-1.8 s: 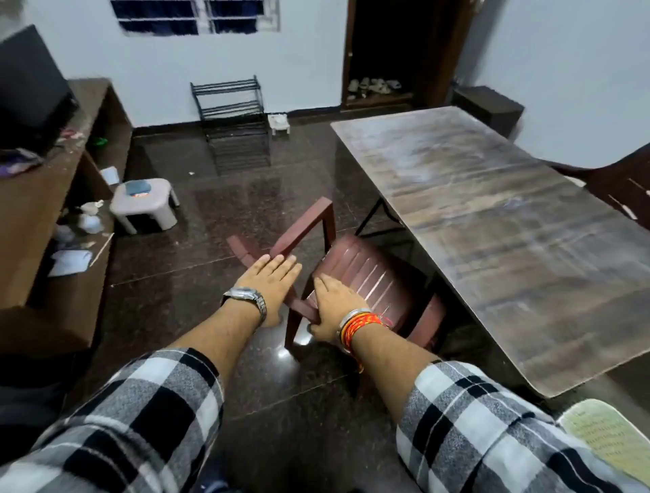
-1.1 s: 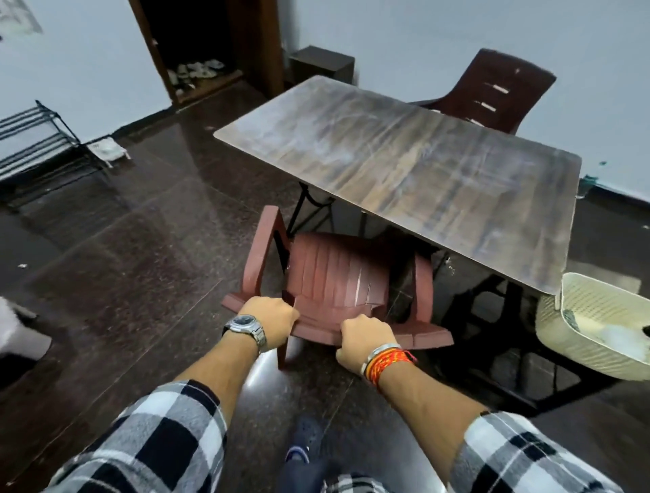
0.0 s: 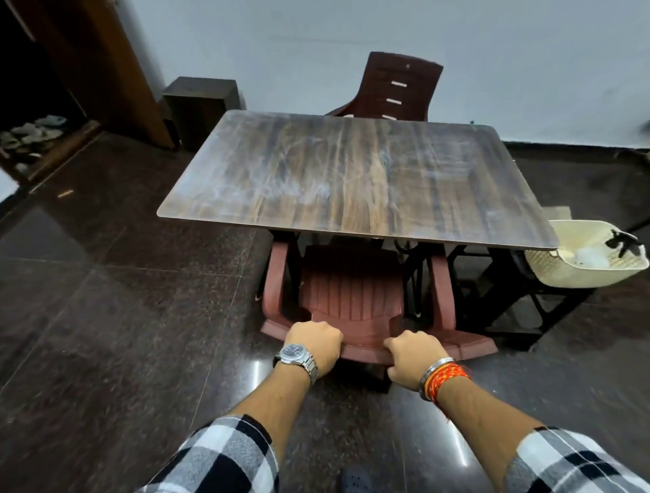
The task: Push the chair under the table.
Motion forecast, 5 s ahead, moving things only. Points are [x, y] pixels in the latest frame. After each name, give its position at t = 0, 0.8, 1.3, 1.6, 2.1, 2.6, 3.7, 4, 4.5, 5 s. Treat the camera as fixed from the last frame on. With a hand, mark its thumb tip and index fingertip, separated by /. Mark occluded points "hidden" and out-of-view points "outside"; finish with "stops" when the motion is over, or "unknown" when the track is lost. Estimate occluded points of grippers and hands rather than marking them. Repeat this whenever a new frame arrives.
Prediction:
maroon plastic armchair: [353, 305] [365, 292] [359, 289] [356, 285] [353, 282] [388, 69] stops
left hand: [325, 342]/[325, 340] [326, 326]/[329, 324] [318, 320]/[320, 317] [316, 319]/[318, 317] [337, 337]/[328, 318] [225, 229]/[215, 208] [146, 84]/[146, 67] [174, 59]/[176, 44] [243, 28]/[249, 14] [323, 21]/[333, 3]
right hand: [391, 363]/[390, 346] [393, 342]/[392, 328] [380, 337]/[381, 323] [379, 333]/[381, 321] [351, 340]/[364, 327] [249, 239]/[256, 219] [160, 89]/[174, 73] [184, 67]/[197, 52] [249, 35]/[263, 23] [324, 20]/[338, 9]

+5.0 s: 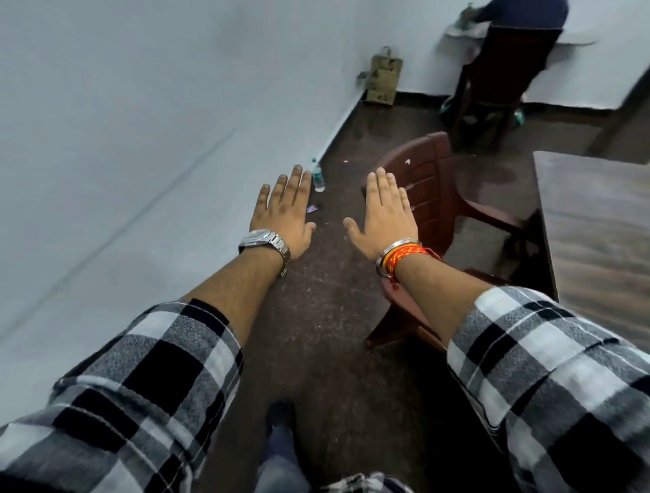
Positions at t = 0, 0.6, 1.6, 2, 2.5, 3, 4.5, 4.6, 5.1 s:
maroon plastic armchair: [437, 239] [437, 239] [435, 253] [429, 263] [447, 283] [465, 292] [452, 377] stops
left hand: [310, 218]/[301, 167] [365, 152]/[392, 120] [412, 154]/[420, 160] [378, 174]/[389, 177] [400, 187]/[406, 193] [419, 196]/[425, 201] [474, 164]/[493, 164] [489, 155]/[513, 146] [566, 105]/[593, 93]
right hand: [348, 216]/[375, 172] [366, 151]/[408, 138] [394, 159]/[399, 164] [362, 188]/[370, 194] [381, 214]/[389, 222] [404, 229]/[412, 236] [463, 176]/[489, 191] [486, 164]/[519, 171] [567, 114]/[603, 109]

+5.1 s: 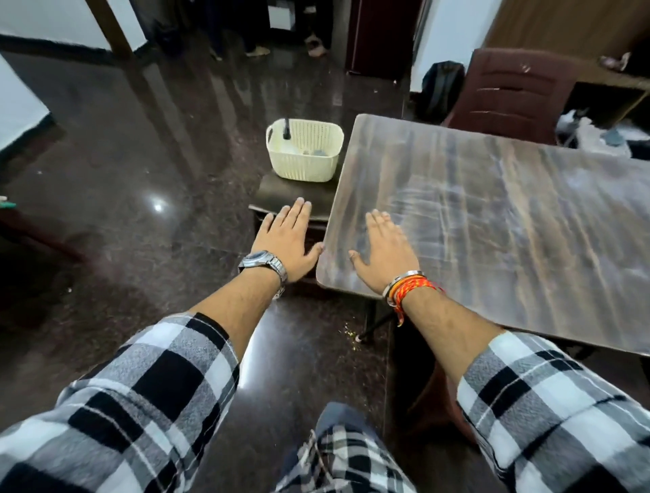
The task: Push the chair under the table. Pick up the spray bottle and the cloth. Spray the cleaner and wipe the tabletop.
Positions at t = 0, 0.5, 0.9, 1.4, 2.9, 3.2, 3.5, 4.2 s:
white spray bottle with black nozzle: [288, 143] [288, 143] [288, 143] [288, 143] [330, 150] [341, 150] [370, 156] [403, 168]
blue-green checked cloth: [319, 152] [319, 152] [319, 152] [310, 150] [396, 179] [400, 173] [421, 174] [449, 176]
left hand: [321, 239]/[303, 198] [282, 139]/[266, 112] [286, 134]/[274, 115] [291, 144]/[283, 128] [361, 126]/[357, 139] [373, 125]/[369, 140] [396, 130]/[394, 139] [415, 140]/[414, 148]
right hand: [353, 249]/[371, 210] [302, 147]/[318, 127] [298, 134]/[312, 122] [307, 156]/[312, 155] [402, 167]/[408, 174] [408, 162]/[413, 170] [428, 163]/[434, 169] [457, 167]/[463, 171]

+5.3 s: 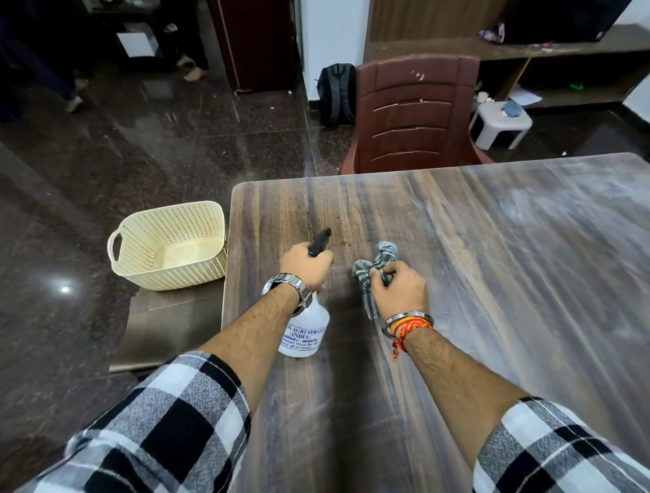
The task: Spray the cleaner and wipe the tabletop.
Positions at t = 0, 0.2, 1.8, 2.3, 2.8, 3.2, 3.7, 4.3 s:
white spray bottle with black nozzle: [305, 315] [317, 310] [296, 253] [248, 239] [258, 248] [241, 247] [271, 274] [254, 328]
blue-green checked cloth: [374, 271] [377, 269] [384, 198] [274, 202] [395, 180] [265, 204] [423, 216] [290, 261]
left hand: [325, 255]/[327, 264] [343, 248]/[340, 262] [308, 196]/[310, 209] [258, 193]/[260, 199] [265, 201]/[268, 205] [249, 196]/[251, 200] [279, 219]/[279, 224] [257, 257]/[260, 269]
right hand: [377, 269]/[383, 271] [382, 267]/[389, 269] [361, 206]/[369, 187] [247, 213]/[242, 195] [376, 197]/[390, 177] [234, 221]/[232, 200] [407, 224]/[418, 209] [266, 281]/[258, 263]

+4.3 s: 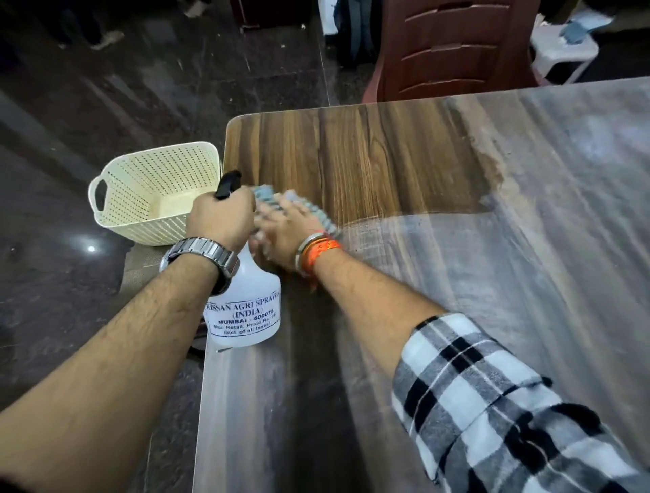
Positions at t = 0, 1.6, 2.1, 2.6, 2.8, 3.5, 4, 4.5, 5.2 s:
white spray bottle with black nozzle: [243, 288] [189, 399] outside outside outside outside outside outside outside
blue-green checked cloth: [295, 208] [272, 341] [294, 343] [318, 345] [457, 254] [407, 282] [346, 410] [589, 433] [413, 415]
left hand: [246, 196]/[250, 213] [188, 289]/[198, 297] [251, 390]/[254, 403] [249, 422]/[251, 422] [247, 433]/[248, 438] [326, 402]/[331, 417] [307, 487]/outside outside outside
right hand: [265, 232]/[256, 211] [226, 408]/[208, 371] unknown

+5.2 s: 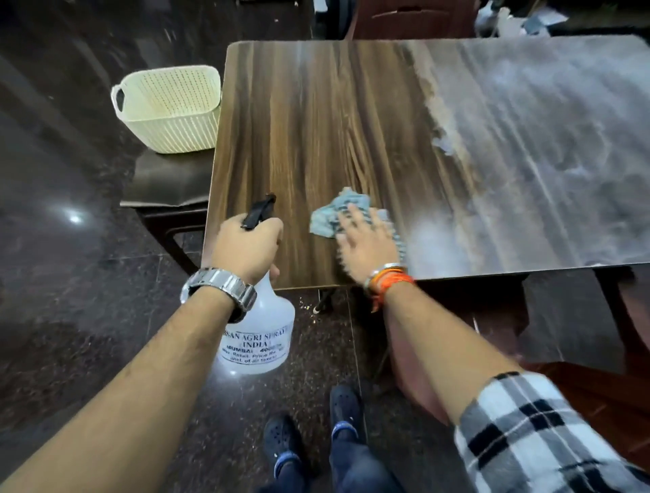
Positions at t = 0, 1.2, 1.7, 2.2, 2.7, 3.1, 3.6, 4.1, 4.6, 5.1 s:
white spray bottle with black nozzle: [257, 315] [533, 289] [610, 310] [595, 295] outside outside outside outside outside outside
blue-green checked cloth: [352, 217] [533, 234] [627, 225] [567, 230] outside [612, 228] outside outside outside outside
left hand: [279, 238]/[274, 243] [567, 210]/[569, 225] [632, 227]/[625, 237] [621, 213]/[605, 222] outside outside outside outside outside outside
right hand: [342, 237]/[342, 216] [498, 248]/[489, 223] [615, 242]/[610, 218] [542, 252]/[525, 228] outside [610, 255]/[585, 234] outside [642, 241]/[619, 219] outside outside

